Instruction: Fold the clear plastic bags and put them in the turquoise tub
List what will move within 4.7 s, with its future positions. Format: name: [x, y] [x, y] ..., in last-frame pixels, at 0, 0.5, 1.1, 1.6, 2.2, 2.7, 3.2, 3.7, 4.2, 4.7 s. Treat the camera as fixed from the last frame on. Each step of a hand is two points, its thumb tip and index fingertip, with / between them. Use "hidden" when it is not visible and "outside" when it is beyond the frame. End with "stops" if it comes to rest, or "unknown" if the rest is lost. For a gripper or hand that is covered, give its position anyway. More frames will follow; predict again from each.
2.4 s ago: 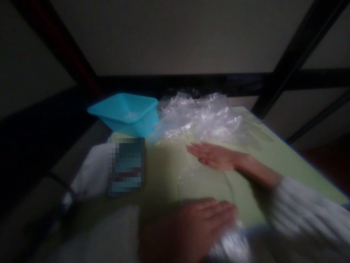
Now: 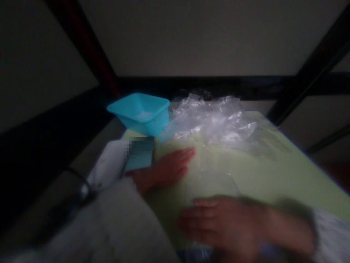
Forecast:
clear plastic bag: [214, 190] [214, 189] [217, 202] [217, 201] [214, 198] [213, 195] [211, 197] [215, 163] [213, 168] [212, 167]
left hand: [188, 170]/[196, 156] [186, 167]/[194, 153] [192, 168]/[209, 177] [190, 170]/[206, 179] [199, 178]/[212, 183] [193, 170]/[207, 181] [193, 168]/[206, 181] [200, 173]/[206, 180] [194, 171]/[199, 173] [191, 171]/[196, 166]
right hand: outside/[181, 239] outside/[180, 245] [224, 163]/[223, 190] [224, 206]/[243, 210] outside/[232, 261] outside [231, 206]/[233, 205] [233, 147]/[226, 159] [229, 166]/[234, 171] [229, 166]/[231, 164]

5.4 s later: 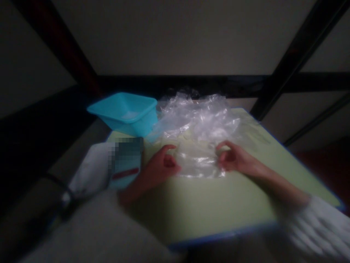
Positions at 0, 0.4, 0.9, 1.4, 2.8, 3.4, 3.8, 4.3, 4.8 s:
clear plastic bag: [198, 161] [197, 162] [195, 162] [195, 164] [193, 167] [196, 166] [196, 167] [196, 170] [198, 168]
left hand: [180, 169]/[177, 151] [180, 173]/[177, 152] [176, 176]/[171, 145] [174, 179]/[170, 145] [186, 194]/[184, 156] [204, 182]/[198, 157] [202, 185]/[195, 158] [187, 176]/[185, 156] [184, 184]/[186, 181]
right hand: [218, 166]/[218, 151] [216, 166]/[216, 153] [215, 167]/[217, 155] [215, 167]/[216, 156] [209, 184]/[200, 155] [198, 182]/[192, 154] [198, 184]/[194, 157] [215, 183]/[205, 173] [219, 188]/[225, 190]

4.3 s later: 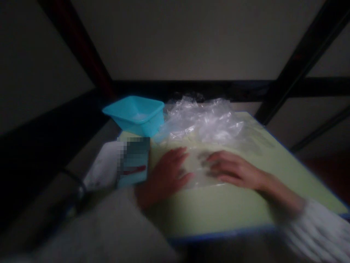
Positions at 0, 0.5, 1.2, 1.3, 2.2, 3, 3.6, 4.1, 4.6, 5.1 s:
clear plastic bag: [200, 169] [202, 168] [200, 166] [200, 166] [208, 169] [203, 185] stops
left hand: [191, 175]/[189, 156] [188, 182]/[190, 180] [188, 194]/[190, 178] [188, 193]/[191, 178] [186, 175]/[184, 185] [183, 165]/[179, 170] [182, 159]/[178, 170] [192, 178]/[196, 159] [191, 181]/[194, 161] [183, 170]/[186, 159]
right hand: [217, 183]/[208, 173] [221, 188]/[228, 191] [223, 181]/[220, 180] [223, 180]/[219, 180] [230, 157]/[231, 162] [219, 160]/[221, 163] [218, 156]/[221, 161] [210, 182]/[200, 156] [213, 181]/[203, 156] [218, 157]/[213, 153]

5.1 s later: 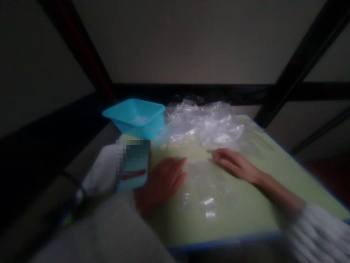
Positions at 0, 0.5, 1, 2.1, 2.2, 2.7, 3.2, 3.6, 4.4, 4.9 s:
clear plastic bag: [206, 188] [198, 188] [192, 189] [201, 180] stops
left hand: [184, 174]/[186, 163] [188, 173]/[191, 157] [179, 161]/[181, 154] [178, 161]/[180, 156] [178, 161]/[181, 158] [180, 166]/[183, 163] [179, 165]/[182, 162] [181, 167]/[183, 159] [179, 166]/[184, 160] [194, 186]/[194, 159]
right hand: [220, 161]/[214, 156] [220, 176]/[216, 177] [216, 201]/[196, 158] [228, 196]/[211, 153] stops

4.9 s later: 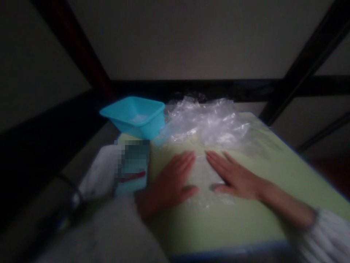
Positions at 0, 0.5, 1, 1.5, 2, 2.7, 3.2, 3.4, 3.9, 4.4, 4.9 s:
clear plastic bag: [205, 180] [207, 180] [209, 181] [204, 181] [204, 180] [202, 180] [203, 178] [203, 178] [201, 177] [200, 166] [199, 164]
left hand: [196, 188]/[196, 160] [197, 192]/[199, 163] [184, 166]/[189, 173] [186, 168]/[190, 174] [186, 167]/[188, 174] [188, 167]/[190, 174] [187, 167]/[189, 172] [186, 166]/[189, 173] [182, 166]/[185, 174] [179, 164]/[180, 171] [176, 162]/[178, 156]
right hand: [214, 193]/[206, 157] [219, 191]/[207, 159] [228, 181]/[228, 185] [230, 187]/[230, 194] [235, 206]/[244, 210] [233, 205]/[241, 212] [233, 197]/[231, 201] [227, 193]/[229, 195] [227, 184]/[220, 183] [225, 171]/[229, 176] [219, 162]/[218, 154]

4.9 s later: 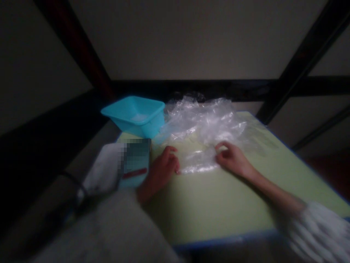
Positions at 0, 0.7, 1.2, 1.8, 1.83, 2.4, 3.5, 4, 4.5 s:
left hand: [176, 160]/[178, 154] [182, 163]/[178, 152] [180, 162]/[175, 149] [178, 162]/[181, 152] [181, 165]/[185, 155] [211, 189]/[216, 165] [214, 196]/[217, 170] [213, 198]/[218, 172] [213, 199]/[218, 171]
right hand: [218, 159]/[216, 152] [219, 157]/[216, 149] [220, 157]/[217, 148] [220, 157]/[219, 156] [221, 157]/[219, 157] [224, 161]/[213, 160] [223, 161]/[213, 162] [223, 161]/[214, 156] [220, 161]/[214, 157]

